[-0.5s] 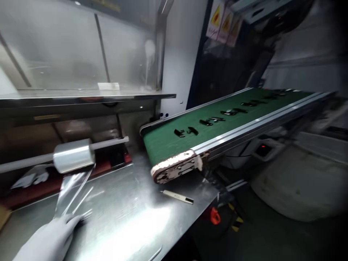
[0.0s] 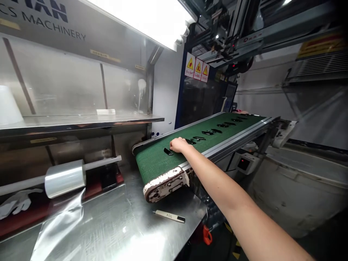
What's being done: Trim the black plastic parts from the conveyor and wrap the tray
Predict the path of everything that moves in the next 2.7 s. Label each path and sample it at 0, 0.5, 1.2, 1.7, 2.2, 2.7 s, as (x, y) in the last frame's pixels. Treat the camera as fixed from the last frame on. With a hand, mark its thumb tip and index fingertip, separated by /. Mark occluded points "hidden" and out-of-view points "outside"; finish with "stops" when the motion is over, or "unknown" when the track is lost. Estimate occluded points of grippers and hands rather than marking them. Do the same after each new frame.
black plastic part: (169, 152) (125, 259) outside outside outside outside
right hand: (166, 144)/(167, 141) (125, 241)/(129, 241) outside outside outside outside

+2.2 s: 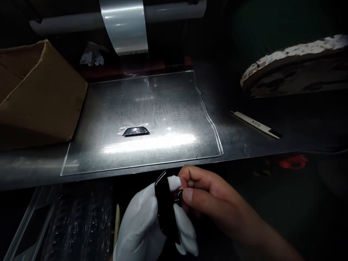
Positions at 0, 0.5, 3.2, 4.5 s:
utility knife: (257, 125) (257, 125) (240, 125) (159, 205)
black plastic part: (166, 208) (163, 208) (147, 188) (147, 209)
left hand: (156, 195)/(179, 180) (141, 195)/(169, 172) (132, 199)/(151, 174) (127, 218)/(153, 191)
right hand: (178, 192)/(184, 197) (187, 208)/(175, 214) (237, 130)/(229, 126) (167, 214)/(144, 207)

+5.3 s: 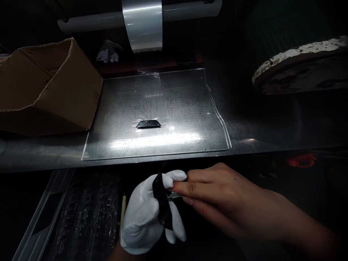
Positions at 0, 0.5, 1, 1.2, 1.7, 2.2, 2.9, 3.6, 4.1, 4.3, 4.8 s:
utility knife: (176, 195) (176, 199) (172, 195) (174, 196) (188, 185) (174, 180) (175, 174) (186, 181) (172, 185) stops
black plastic part: (162, 202) (156, 199) (156, 200) (158, 201) (154, 195) (161, 206) (160, 204) (143, 187) (138, 184) (138, 183) (142, 181)
left hand: (157, 197)/(176, 181) (149, 193)/(169, 177) (150, 193)/(171, 177) (153, 192)/(173, 177) (148, 188)/(167, 174) (162, 203)/(177, 194) (156, 194)/(176, 192) (141, 185)/(149, 167) (136, 178)/(142, 168) (136, 175)/(141, 166) (142, 174)/(142, 167)
right hand: (190, 198)/(167, 192) (189, 205)/(167, 196) (185, 201)/(165, 191) (188, 200)/(165, 192) (198, 190)/(175, 175) (186, 186)/(168, 173) (188, 176)/(173, 165) (191, 185)/(175, 174) (178, 191)/(172, 189) (179, 191)/(172, 192) (179, 191)/(184, 197)

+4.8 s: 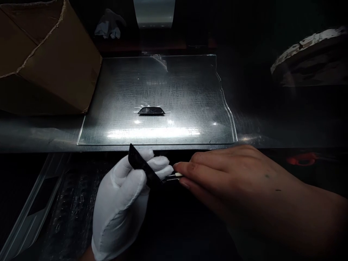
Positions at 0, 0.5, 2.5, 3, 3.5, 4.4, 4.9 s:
utility knife: (175, 177) (177, 178) (272, 123) stops
black plastic part: (145, 169) (144, 170) (160, 170) (165, 170) (161, 170) (159, 102) (156, 107)
red air blow gun: (302, 159) (302, 159) (216, 191) (285, 195) (318, 157) stops
left hand: (146, 161)/(145, 154) (148, 164)/(143, 154) (162, 165)/(163, 165) (176, 174)/(175, 168) (168, 173)/(171, 152) (127, 151)/(145, 137) unknown
right hand: (185, 181)/(188, 187) (188, 184)/(189, 191) (210, 194)/(213, 195) (264, 192)/(261, 191) (258, 154)/(253, 164) (159, 99)/(162, 103) (164, 96)/(166, 100)

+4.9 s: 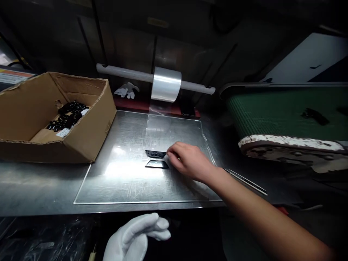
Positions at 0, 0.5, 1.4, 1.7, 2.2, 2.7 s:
utility knife: (247, 181) (246, 178) (153, 156) (177, 161) (235, 166) (249, 172)
right hand: (170, 154)/(170, 157) (250, 181)/(247, 179) (162, 156)/(154, 156) (190, 161)/(180, 158) (249, 171)/(240, 164) (177, 161)/(168, 159)

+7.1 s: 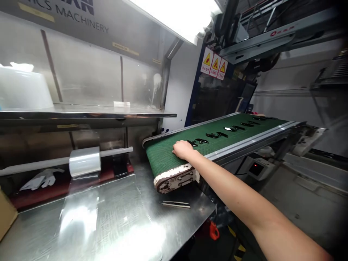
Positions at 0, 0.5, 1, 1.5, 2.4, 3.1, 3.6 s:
black plastic part: (71, 260) outside stops
black plastic part: (176, 152) outside outside outside outside outside outside
right hand: (170, 151)/(171, 146) outside outside outside outside outside outside

